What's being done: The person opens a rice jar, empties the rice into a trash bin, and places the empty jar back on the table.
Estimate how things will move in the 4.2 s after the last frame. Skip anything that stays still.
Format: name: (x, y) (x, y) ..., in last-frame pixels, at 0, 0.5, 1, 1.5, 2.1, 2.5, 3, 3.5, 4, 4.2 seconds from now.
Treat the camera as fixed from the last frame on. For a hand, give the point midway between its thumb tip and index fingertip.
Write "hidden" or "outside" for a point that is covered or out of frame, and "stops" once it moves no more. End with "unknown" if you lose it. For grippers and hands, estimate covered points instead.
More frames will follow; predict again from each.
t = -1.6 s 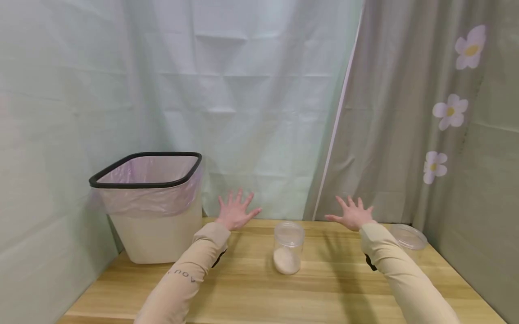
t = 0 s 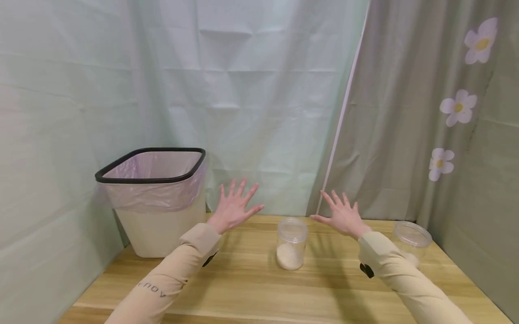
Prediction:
left hand: (250, 197) (256, 204) (251, 204) (235, 186) (206, 170) (176, 163) (134, 163) (128, 176) stops
right hand: (310, 205) (300, 212) (298, 223) (299, 229) (291, 233) (290, 234) (288, 236) (285, 237) stops

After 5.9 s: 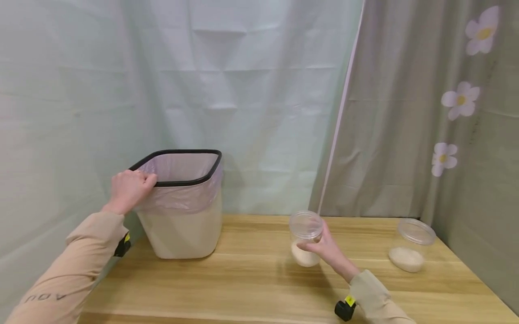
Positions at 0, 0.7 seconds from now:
left hand: (134, 183) (147, 182)

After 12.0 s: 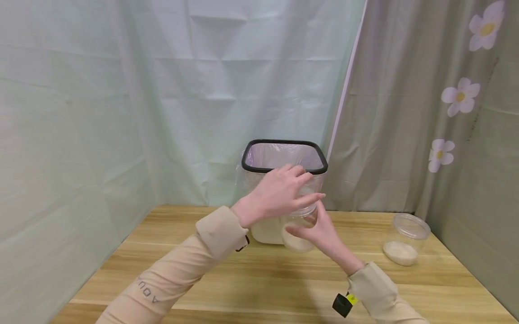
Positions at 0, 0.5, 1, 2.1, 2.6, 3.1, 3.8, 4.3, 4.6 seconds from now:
left hand: (308, 193) (309, 210) (309, 210) (301, 192) (297, 193) (303, 198) (310, 215) (308, 212) (306, 205)

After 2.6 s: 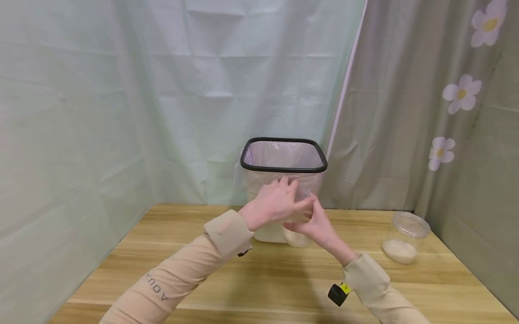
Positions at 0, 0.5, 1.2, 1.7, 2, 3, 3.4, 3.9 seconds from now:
left hand: (296, 192) (301, 197) (309, 215) (306, 211) (304, 204) (293, 196) (292, 201) (303, 202)
right hand: (287, 208) (286, 216) (285, 217) (284, 215) (281, 214) (278, 216) (278, 220) (282, 216)

